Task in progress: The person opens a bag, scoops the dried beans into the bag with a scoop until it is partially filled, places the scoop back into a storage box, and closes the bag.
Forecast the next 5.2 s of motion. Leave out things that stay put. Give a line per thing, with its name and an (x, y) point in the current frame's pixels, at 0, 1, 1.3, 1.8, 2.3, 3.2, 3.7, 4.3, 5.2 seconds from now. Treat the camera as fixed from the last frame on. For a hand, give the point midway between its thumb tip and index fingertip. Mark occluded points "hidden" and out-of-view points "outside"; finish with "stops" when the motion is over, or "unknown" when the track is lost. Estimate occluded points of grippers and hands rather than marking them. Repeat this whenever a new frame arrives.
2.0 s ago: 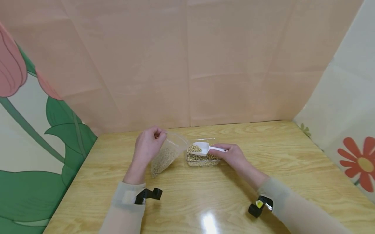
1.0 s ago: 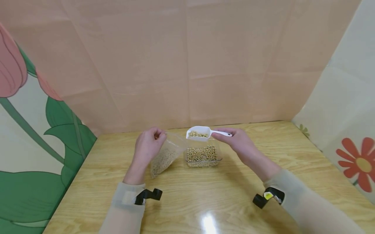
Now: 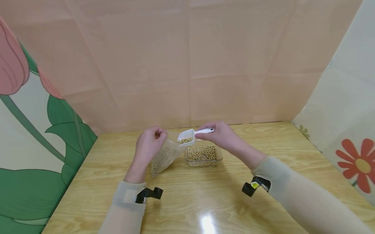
white plastic scoop: (190, 136) (194, 131) (206, 128) (214, 140) (214, 149) (212, 154) (221, 162) stops
right hand: (203, 135) (211, 133) (221, 134) (227, 144) (225, 150) (224, 153) (227, 144) (203, 143) (182, 147)

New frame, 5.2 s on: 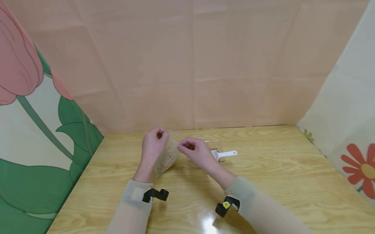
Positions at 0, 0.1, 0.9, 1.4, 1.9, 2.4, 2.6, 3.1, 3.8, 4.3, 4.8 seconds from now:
clear zip bag with beans: (168, 155) (168, 155) (174, 152) (178, 153) (176, 153) (174, 152) stops
left hand: (173, 134) (172, 134) (173, 130) (171, 136) (167, 135) (164, 135) (165, 136) (166, 135) (165, 137) (165, 139) (168, 137)
right hand: (185, 147) (185, 146) (190, 140) (194, 139) (196, 137) (197, 134) (197, 133) (195, 133) (194, 139) stops

